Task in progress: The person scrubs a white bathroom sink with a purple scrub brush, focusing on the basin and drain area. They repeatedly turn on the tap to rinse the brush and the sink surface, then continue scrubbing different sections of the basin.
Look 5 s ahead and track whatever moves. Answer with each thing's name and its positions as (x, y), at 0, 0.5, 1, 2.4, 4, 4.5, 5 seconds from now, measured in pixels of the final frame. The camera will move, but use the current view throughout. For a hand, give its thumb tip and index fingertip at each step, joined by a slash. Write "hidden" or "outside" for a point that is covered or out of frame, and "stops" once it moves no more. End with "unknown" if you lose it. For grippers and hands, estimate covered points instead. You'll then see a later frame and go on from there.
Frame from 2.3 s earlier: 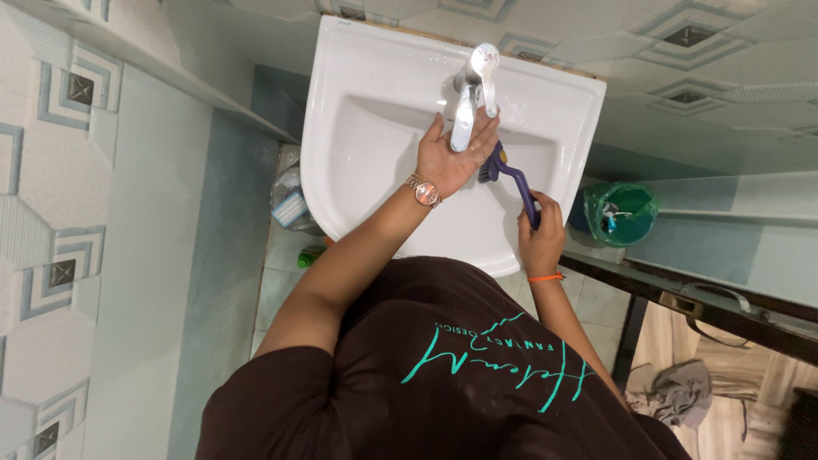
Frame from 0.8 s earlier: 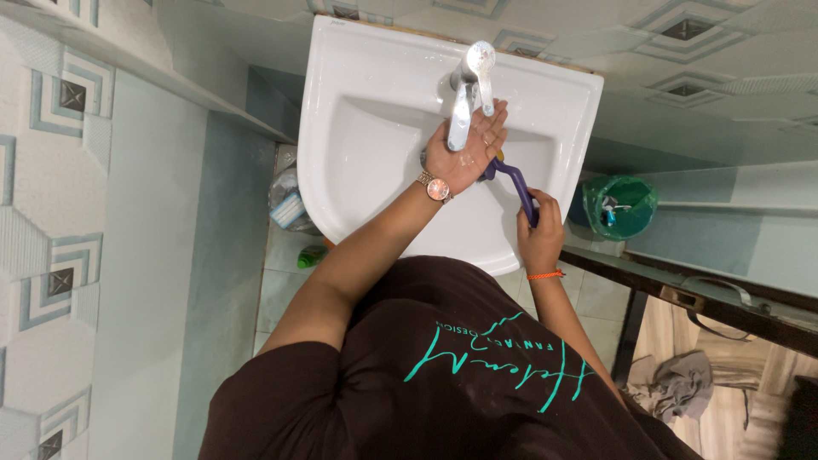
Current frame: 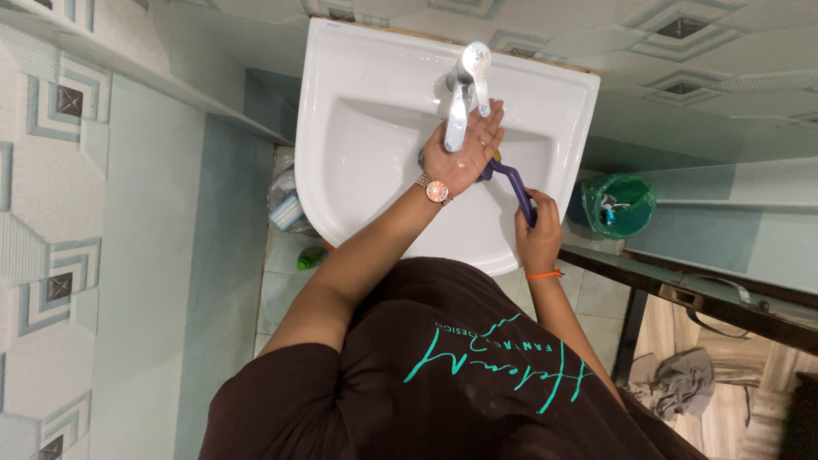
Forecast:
purple scrub brush: (511, 175) (512, 175) (513, 179) (508, 181) (513, 192) (506, 198) (495, 192)
left hand: (452, 116)/(490, 99) (451, 116)/(486, 102) (467, 125)/(507, 110) (432, 166)/(466, 164) (409, 142)/(420, 132) unknown
right hand: (522, 207)/(529, 191) (523, 207)/(530, 191) (522, 207)/(528, 191) (524, 211)/(529, 197) (529, 223)/(535, 210) (518, 224)/(523, 210) (512, 220)/(517, 207)

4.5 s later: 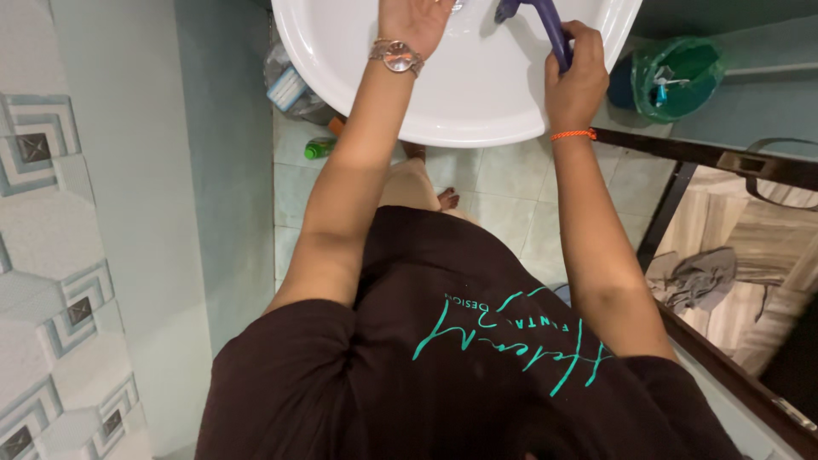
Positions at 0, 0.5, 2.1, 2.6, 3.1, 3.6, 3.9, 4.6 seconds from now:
purple scrub brush: (544, 10) (531, 2) (532, 5) (556, 31) (538, 9) (545, 2) (545, 4) (529, 9)

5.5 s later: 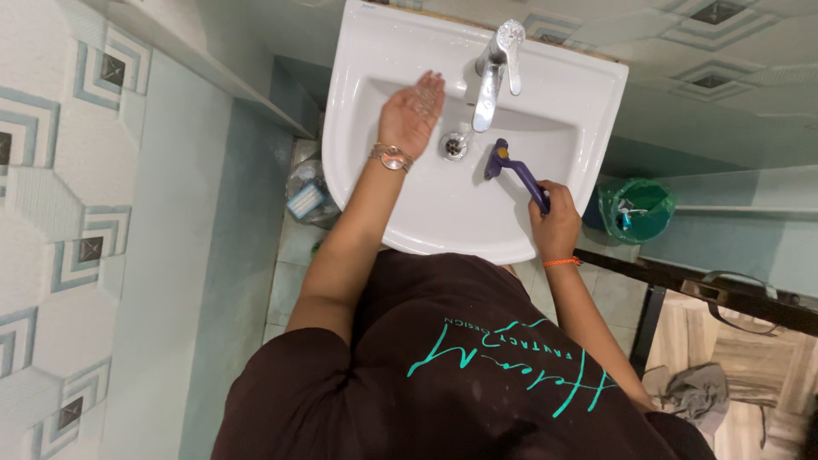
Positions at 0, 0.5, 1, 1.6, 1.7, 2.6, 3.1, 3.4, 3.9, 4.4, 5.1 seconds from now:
purple scrub brush: (519, 170) (519, 165) (516, 168) (496, 169) (487, 177) (497, 172) (432, 168) (439, 148) (446, 135) (462, 144) (448, 151)
left hand: (413, 87)/(433, 73) (428, 74)/(453, 67) (458, 110)/(477, 105) (472, 120)/(498, 116) (477, 119)/(503, 113) (452, 145)/(474, 149) (436, 155)/(449, 155) (446, 141)/(456, 132) (458, 132)/(467, 126) (465, 139)/(476, 133) (452, 140)/(464, 137)
right hand: (534, 198)/(541, 184) (534, 195)/(541, 180) (533, 194)/(539, 181) (501, 188)/(509, 173) (487, 190)/(496, 173) (504, 197)/(511, 179) (450, 186)/(452, 158) (490, 117)/(474, 116) (488, 117)/(472, 121) (568, 33)/(552, 33) (582, 17)/(556, 21)

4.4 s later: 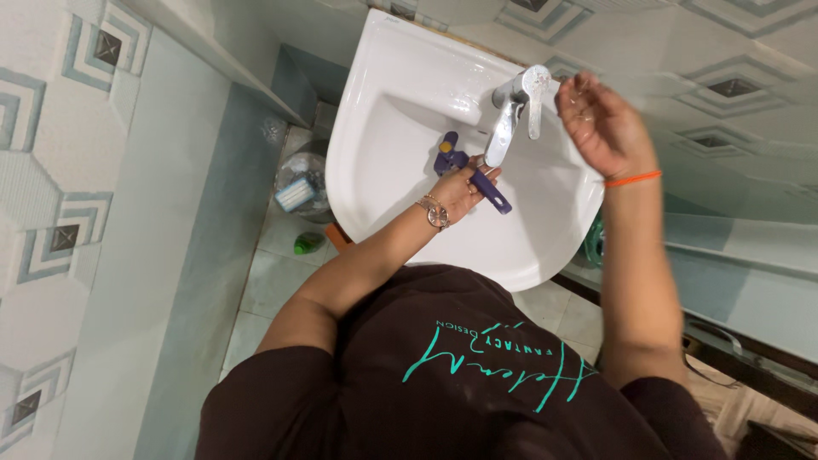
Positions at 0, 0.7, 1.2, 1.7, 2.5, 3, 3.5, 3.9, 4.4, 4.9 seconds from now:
purple scrub brush: (469, 167) (454, 172) (453, 168) (460, 168) (440, 174) (432, 186) (436, 187) (429, 190) (434, 203) (432, 192)
left hand: (473, 163)/(483, 158) (460, 162)/(471, 161) (456, 159)/(468, 153) (468, 168)/(473, 154) (451, 174)/(452, 157) (442, 193)/(447, 173) (445, 193)/(450, 176) (436, 198)/(438, 179) (440, 208)/(443, 193) (434, 203)/(431, 177)
right hand: (593, 84)/(578, 81) (613, 75)/(588, 74) (499, 140)/(492, 141) (612, 124)/(598, 134) (526, 187)/(506, 183) (509, 148)/(498, 148) (561, 209)/(545, 212) (469, 235)/(450, 235) (507, 141)/(494, 135) (475, 148)/(449, 146)

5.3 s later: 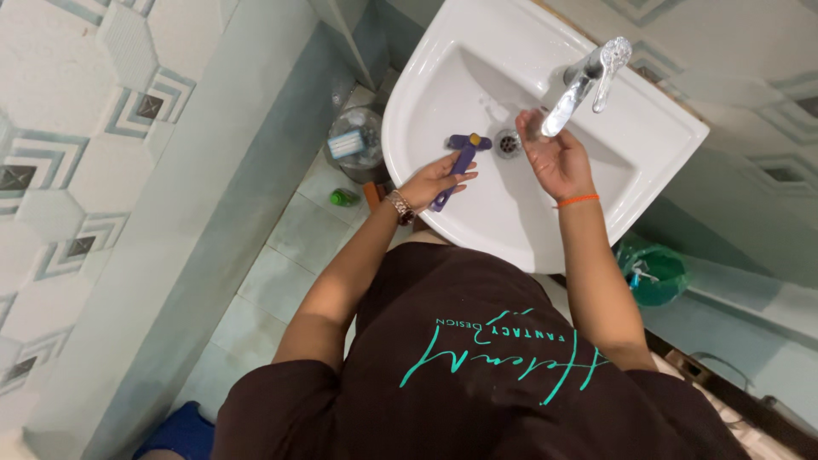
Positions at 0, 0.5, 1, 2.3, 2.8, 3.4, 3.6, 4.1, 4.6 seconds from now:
purple scrub brush: (460, 162) (466, 156) (472, 155) (469, 152) (473, 153) (476, 149) (476, 150) (475, 152) (479, 144)
left hand: (460, 179)/(467, 151) (464, 171)/(474, 145) (465, 168)/(479, 145) (462, 165)/(478, 145) (464, 163)/(479, 144) (464, 164)/(479, 143) (465, 164)/(479, 143) (466, 165)/(479, 144) (466, 168)/(480, 136)
right hand: (554, 124)/(537, 113) (559, 128)/(536, 121) (571, 125)/(540, 124) (598, 118)/(554, 108) (611, 127)/(560, 112) (616, 127)/(563, 116) (619, 125)/(564, 116) (597, 130)/(541, 132) (626, 122)/(570, 111)

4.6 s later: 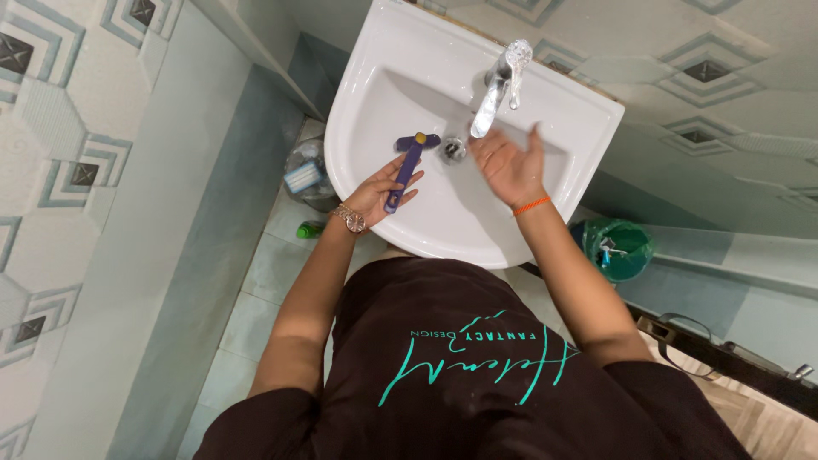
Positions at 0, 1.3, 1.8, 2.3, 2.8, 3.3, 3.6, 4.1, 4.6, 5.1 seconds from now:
purple scrub brush: (409, 164) (404, 169) (411, 171) (427, 172) (426, 150) (434, 153) (433, 177) (457, 207) (414, 194) (445, 161)
left hand: (400, 189)/(410, 155) (402, 190)/(407, 155) (409, 191)/(414, 159) (408, 185)/(422, 172) (401, 177)/(415, 166) (352, 178)/(360, 168) (333, 182)/(332, 184) (341, 155)/(333, 161) (341, 153)/(338, 158) (329, 154)/(342, 154)
right hand: (538, 123)/(484, 121) (483, 129)/(508, 108) (430, 189)/(425, 193) (432, 188)/(421, 187) (441, 167)/(437, 161) (406, 147)/(404, 152) (428, 167)/(433, 182) (470, 215)/(467, 221) (424, 189)/(439, 212) (444, 166)/(463, 174)

